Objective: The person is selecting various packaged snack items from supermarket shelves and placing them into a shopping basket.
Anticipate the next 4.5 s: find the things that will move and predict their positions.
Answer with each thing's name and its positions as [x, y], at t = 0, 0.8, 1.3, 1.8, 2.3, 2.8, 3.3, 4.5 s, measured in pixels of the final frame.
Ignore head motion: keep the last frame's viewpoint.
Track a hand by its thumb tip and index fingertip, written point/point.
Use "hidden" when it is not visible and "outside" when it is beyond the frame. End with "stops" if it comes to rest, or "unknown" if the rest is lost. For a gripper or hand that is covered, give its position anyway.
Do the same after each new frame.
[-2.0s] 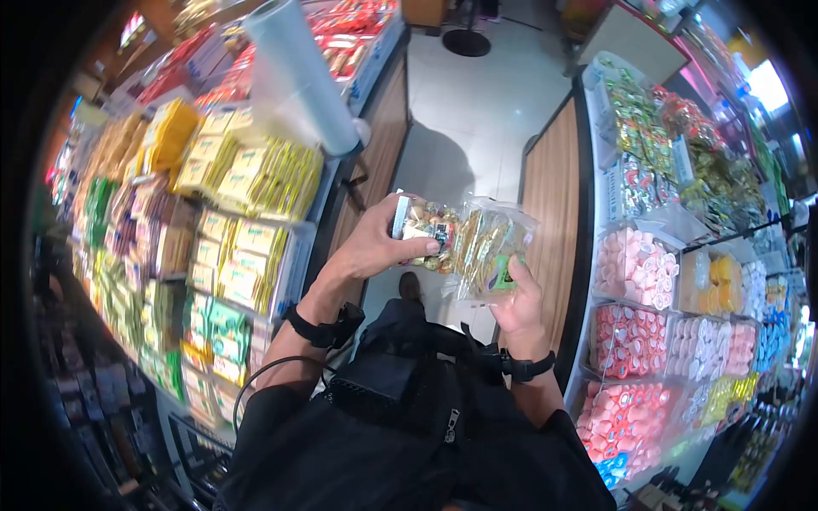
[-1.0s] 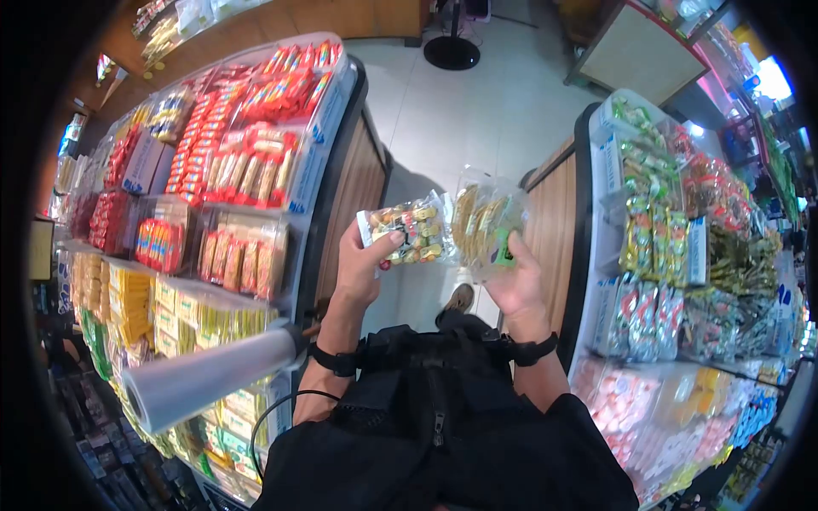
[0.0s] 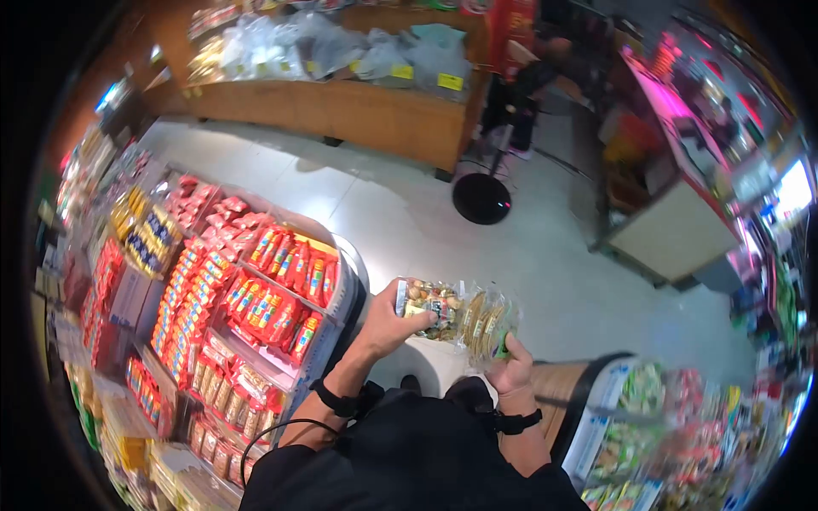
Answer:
clear packet of colorful round snacks: [431, 308] [373, 149] [291, 108] [244, 110] [208, 117] [178, 131] [172, 133] [166, 147]
bunch of green-label cracker packets: [489, 324] [417, 145] [331, 100] [262, 91] [224, 98] [189, 115] [171, 124] [149, 145]
left hand: [434, 316]/[425, 290] [376, 152]/[355, 151] [293, 106]/[282, 115] [245, 107]/[237, 118] [209, 114]/[204, 123] [179, 126]/[175, 136] [173, 130]/[168, 138] [166, 143]/[163, 154]
right hand: [509, 336]/[490, 315] [432, 137]/[417, 143] [340, 93]/[330, 101] [267, 85]/[261, 96] [228, 92]/[223, 104] [193, 109]/[190, 119] [172, 118]/[171, 128] [149, 141]/[148, 152]

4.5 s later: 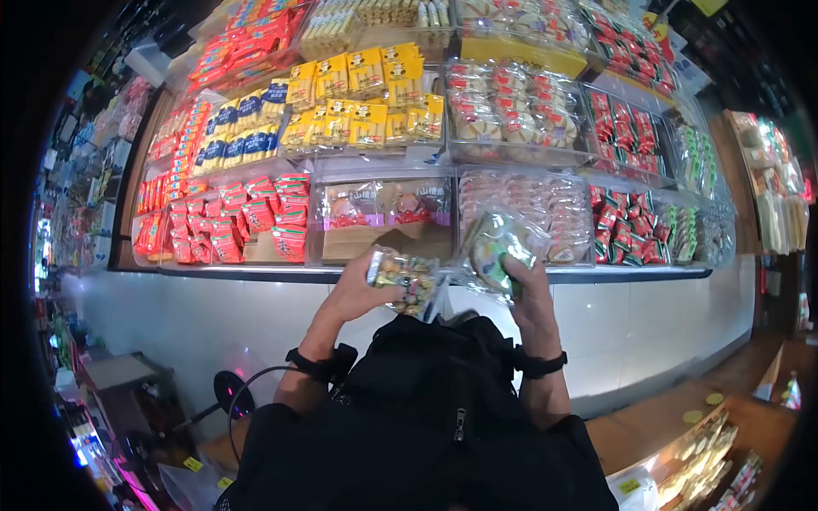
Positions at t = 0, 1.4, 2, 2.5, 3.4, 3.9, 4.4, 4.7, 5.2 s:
clear packet of colorful round snacks: [405, 281] [277, 304] [286, 295] [290, 308] [289, 308] [292, 313] [295, 317] stops
bunch of green-label cracker packets: [500, 252] [342, 227] [353, 217] [351, 215] [327, 247] [331, 248] [332, 248] [332, 250] [335, 241]
left hand: [403, 291]/[400, 260] [272, 311]/[268, 293] [282, 302]/[279, 283] [286, 314]/[281, 297] [284, 313]/[280, 298] [287, 318]/[282, 304] [291, 322]/[284, 306] stops
right hand: [509, 260]/[503, 236] [351, 226]/[352, 227] [371, 236]/[382, 213] [372, 215]/[387, 188] [350, 267]/[341, 241] [362, 274]/[346, 241] [357, 273]/[348, 236] [355, 272]/[344, 239] [360, 249]/[346, 224]

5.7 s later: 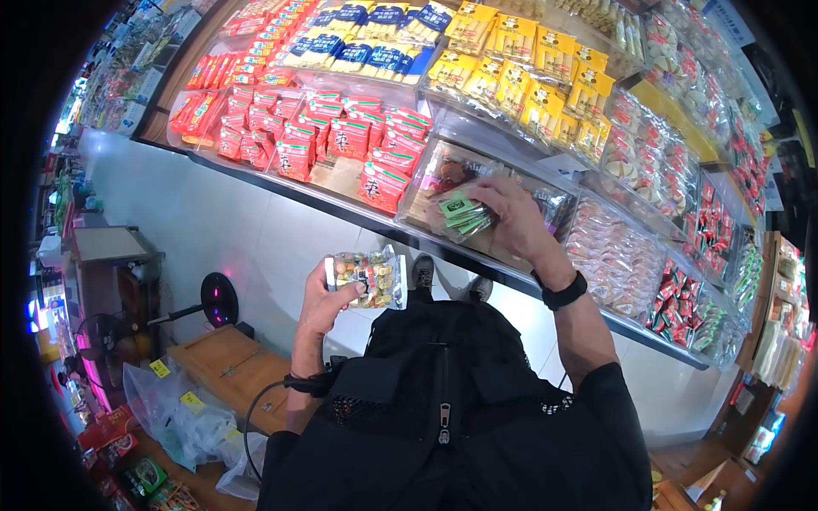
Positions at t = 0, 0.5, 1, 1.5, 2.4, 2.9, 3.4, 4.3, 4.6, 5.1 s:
clear packet of colorful round snacks: [367, 280] [369, 282] [368, 280] [370, 277] [413, 271] [441, 297] [457, 300] [601, 416] [625, 445] [666, 417]
bunch of green-label cracker packets: [461, 212] [476, 207] [480, 212] [479, 211] [521, 224] [516, 248] [541, 263] [632, 400] [646, 433] [677, 421]
left hand: [361, 285]/[355, 263] [363, 288]/[357, 265] [361, 285]/[357, 264] [363, 283]/[360, 260] [388, 281]/[405, 240] [410, 288]/[444, 261] [429, 293]/[469, 256] [605, 414]/[616, 391] [634, 442]/[638, 426] [675, 409]/[675, 406]
right hand: [490, 219]/[472, 195] [521, 211]/[512, 172] [515, 214]/[514, 188] [494, 206]/[512, 186] [553, 231]/[574, 204] [548, 254]/[555, 232] [569, 266]/[577, 244] [642, 416]/[646, 397] [649, 445]/[652, 432] [673, 439]/[675, 434]

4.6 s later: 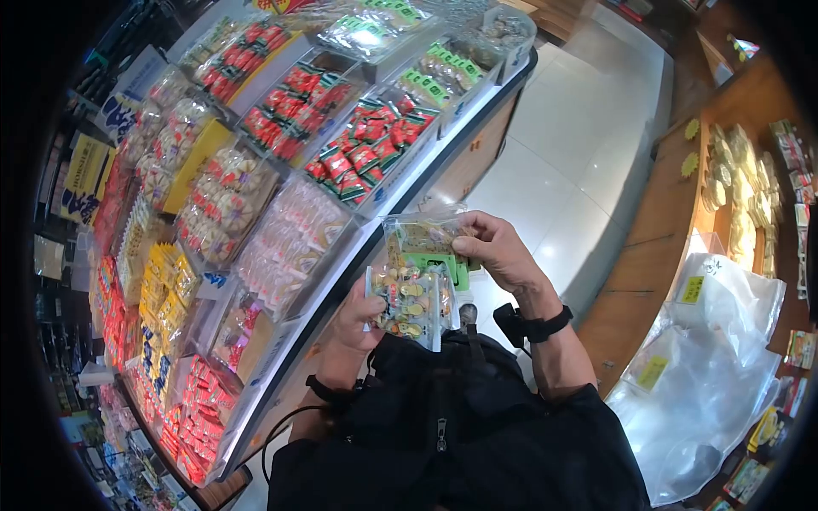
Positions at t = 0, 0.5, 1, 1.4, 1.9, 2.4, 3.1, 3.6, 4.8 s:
clear packet of colorful round snacks: [406, 304] [443, 192] [428, 110] [398, 116] [442, 122] [420, 111] [421, 87] [428, 80] [423, 87]
clear packet of colorful round snacks: hidden [476, 190] [461, 106] [420, 105] [449, 109] [431, 97] [436, 72] [436, 69] [430, 74]
bunch of green-label cracker packets: [427, 250] [480, 155] [446, 77] [416, 84] [428, 89] [409, 80] [405, 63] stops
green-label cracker packet: hidden hidden [468, 71] [462, 33] [440, 83] hidden hidden [440, 63] [440, 63]
green-label cracker packet: hidden hidden hidden hidden hidden [431, 77] [433, 56] [447, 38] [455, 42]
left hand: [378, 305]/[402, 269] [420, 182]/[440, 169] [407, 102]/[424, 96] [376, 110]/[393, 103] [421, 123]/[428, 113] [402, 114]/[403, 105] [405, 89]/[404, 84] [415, 83]/[407, 80] [411, 90]/[404, 89]
right hand: [455, 242]/[450, 226] [517, 159]/[515, 153] [478, 76]/[478, 77] [470, 31]/[468, 33] [438, 92]/[433, 90] [438, 47]/[426, 57] [439, 61]/[427, 60] [459, 37]/[439, 36] [435, 41]/[431, 47]

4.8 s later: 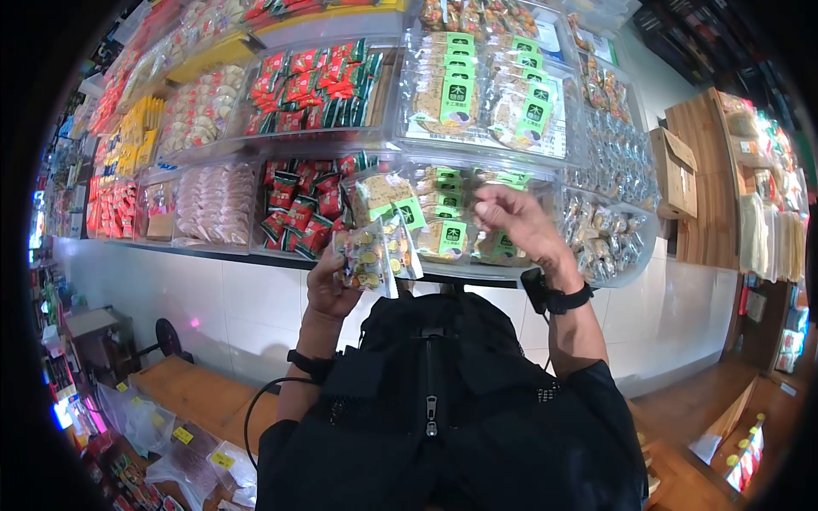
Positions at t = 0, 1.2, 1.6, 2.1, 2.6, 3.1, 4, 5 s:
clear packet of colorful round snacks: [364, 258] [379, 271] [385, 265] [399, 256] [407, 261] [416, 260] [404, 248] [418, 238]
clear packet of colorful round snacks: [399, 247] [414, 263] [422, 252] [427, 234] [433, 231] [447, 225] [479, 210] [443, 226]
bunch of green-label cracker packets: [389, 202] [463, 238] [442, 238] hidden hidden hidden hidden hidden
left hand: [336, 258]/[356, 231] [350, 267]/[374, 241] [358, 270]/[376, 234] [376, 262]/[391, 225] [382, 264]/[398, 228] [388, 264]/[398, 225] [387, 249]/[397, 220] [416, 224]/[414, 196]
right hand: [481, 205]/[476, 199] [486, 235]/[472, 220] [458, 238]/[453, 218] [447, 250]/[437, 211] [457, 240]/[440, 225] [470, 230]/[457, 215] [509, 222]/[505, 190] [477, 267]/[465, 251]

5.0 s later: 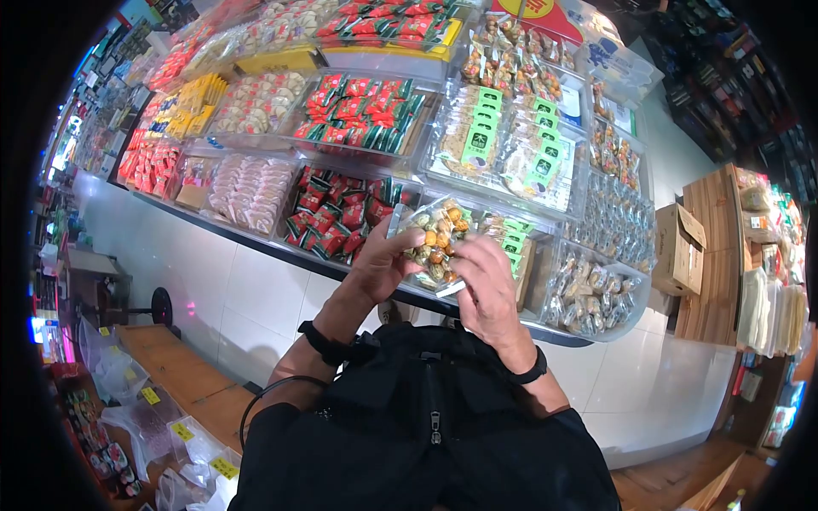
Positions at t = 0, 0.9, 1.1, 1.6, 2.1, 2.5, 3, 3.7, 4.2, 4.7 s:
clear packet of colorful round snacks: [422, 249] [425, 253] [429, 262] [393, 226] [425, 205] [439, 210] [449, 216] [468, 245] [457, 250] [463, 244]
clear packet of colorful round snacks: [444, 239] [449, 245] [447, 245] [506, 187] [528, 196] [504, 196] [475, 208] [517, 229] [584, 194] [597, 185]
left hand: [422, 234]/[425, 215] [424, 238]/[426, 216] [418, 242]/[425, 224] [385, 238]/[388, 198] [415, 217]/[412, 174] [428, 208]/[431, 180] [441, 194]/[447, 181] [468, 246]/[468, 213] [457, 254]/[454, 214] [461, 248]/[456, 213]
right hand: [466, 281]/[457, 261] [470, 273]/[475, 245] [465, 265]/[473, 239] [528, 216]/[512, 206] [552, 217]/[537, 209] [521, 225]/[536, 204] [506, 242]/[511, 218] [528, 254]/[541, 229] [607, 208]/[593, 200] [621, 197]/[612, 184]

